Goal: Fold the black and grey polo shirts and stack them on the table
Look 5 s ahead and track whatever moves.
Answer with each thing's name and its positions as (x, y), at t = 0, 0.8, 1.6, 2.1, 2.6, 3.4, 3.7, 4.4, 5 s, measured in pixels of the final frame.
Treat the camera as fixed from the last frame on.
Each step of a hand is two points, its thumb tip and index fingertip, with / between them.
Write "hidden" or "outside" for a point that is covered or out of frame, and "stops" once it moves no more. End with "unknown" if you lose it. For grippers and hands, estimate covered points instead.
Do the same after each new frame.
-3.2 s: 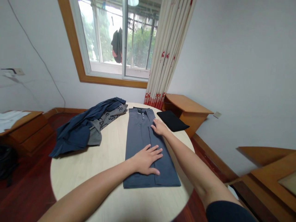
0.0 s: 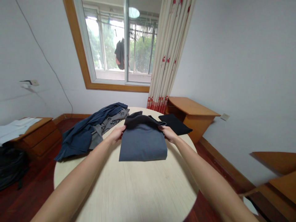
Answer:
grey polo shirt: (143, 139) (142, 140) (143, 158) (142, 160) (142, 159) (141, 160) (141, 158) (137, 140) (138, 141)
left hand: (130, 128)/(129, 131) (127, 156)/(126, 147) (124, 136)/(122, 133) unknown
right hand: (156, 128)/(156, 131) (159, 151)/(159, 149) (149, 134)/(150, 133) (150, 134)/(149, 131) (151, 134)/(149, 130) (143, 139)/(144, 131) (151, 136)/(153, 132) (152, 134)/(152, 130) (153, 136)/(151, 132)

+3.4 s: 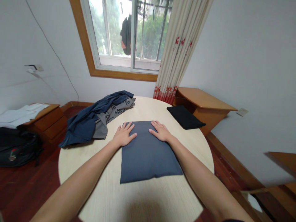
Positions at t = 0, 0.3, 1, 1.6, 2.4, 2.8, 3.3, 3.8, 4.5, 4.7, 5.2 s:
grey polo shirt: (147, 152) (147, 151) (143, 131) (143, 132) (143, 128) (145, 127) (145, 129) (145, 129) (145, 133) stops
left hand: (137, 134)/(135, 125) (130, 134)/(125, 126) (127, 130)/(127, 126) (127, 133)/(129, 127) (122, 136)/(130, 133) (128, 125)/(128, 123) (130, 128)/(130, 122) (129, 135)/(127, 125) (132, 130)/(129, 126) (143, 133)/(143, 128) (130, 129)/(126, 124)
right hand: (149, 131)/(151, 123) (159, 128)/(161, 124) (160, 126)/(160, 122) (160, 128)/(158, 124) (163, 134)/(161, 132) (162, 125)/(163, 125) (161, 129)/(163, 125) (163, 134)/(162, 124) (162, 126)/(162, 120) (146, 131)/(145, 124) (159, 124)/(160, 122)

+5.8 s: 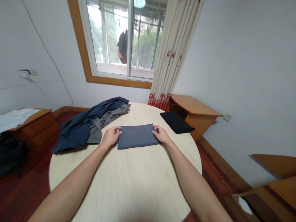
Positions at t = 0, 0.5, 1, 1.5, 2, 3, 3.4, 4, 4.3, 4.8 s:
grey polo shirt: (137, 136) (138, 136) (139, 136) (133, 152) (133, 157) (172, 125) (182, 117) (178, 122) stops
left hand: (121, 132)/(121, 130) (133, 136)/(132, 131) (131, 149)/(133, 138) (128, 134)/(126, 132) (133, 136)/(132, 137) (132, 134)/(131, 133) (132, 135)/(132, 135) (134, 149)/(136, 143) (120, 155)/(133, 146) (104, 120)/(103, 118)
right hand: (153, 131)/(153, 127) (143, 133)/(143, 128) (153, 131)/(152, 130) (145, 137)/(145, 139) (142, 140)/(142, 132) unknown

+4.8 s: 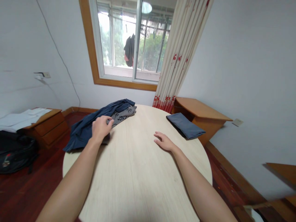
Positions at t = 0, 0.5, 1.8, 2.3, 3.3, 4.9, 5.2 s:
dark navy collared shirt: (90, 125) (94, 122) (109, 132) (144, 157) (157, 157) (149, 142) (140, 140)
left hand: (113, 121)/(112, 120) (98, 120)/(99, 118) (117, 120)/(117, 118) (150, 141)/(154, 146) (135, 134)/(138, 132) (146, 154)/(147, 140) (147, 157)/(152, 145)
right hand: (154, 140)/(153, 136) (154, 141)/(153, 136) (154, 141)/(153, 136) (155, 133)/(151, 130) (168, 127)/(168, 127) unknown

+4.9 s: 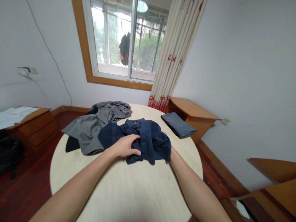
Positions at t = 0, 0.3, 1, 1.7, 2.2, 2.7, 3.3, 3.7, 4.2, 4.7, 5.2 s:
dark navy collared shirt: (142, 141) (134, 139) (138, 135) (137, 170) (139, 170) (139, 170) (139, 170) (138, 170) (137, 171) (137, 162) (136, 166)
left hand: (140, 153)/(141, 140) (141, 157)/(146, 144) (116, 118)/(116, 119) (126, 137)/(125, 136) (123, 138)/(121, 132) (112, 137)/(116, 131) (105, 115)/(105, 120) (91, 113)/(97, 115) (136, 143)/(133, 133) (135, 131)/(133, 124) (135, 134)/(133, 128)

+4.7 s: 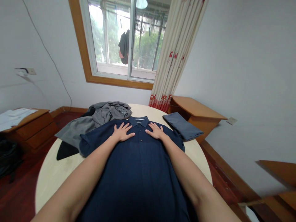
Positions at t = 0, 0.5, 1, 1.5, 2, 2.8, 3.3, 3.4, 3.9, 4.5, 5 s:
dark navy collared shirt: (138, 168) (136, 173) (138, 174) (138, 173) (138, 174) stops
left hand: (135, 133)/(133, 126) (135, 137)/(133, 130) (126, 140)/(125, 133) (126, 140)/(125, 133) (126, 140)/(125, 133) (126, 140)/(125, 133) (126, 140)/(125, 134) (126, 141)/(125, 134) (102, 131)/(100, 127) (83, 128)/(81, 125) (121, 139)/(119, 133)

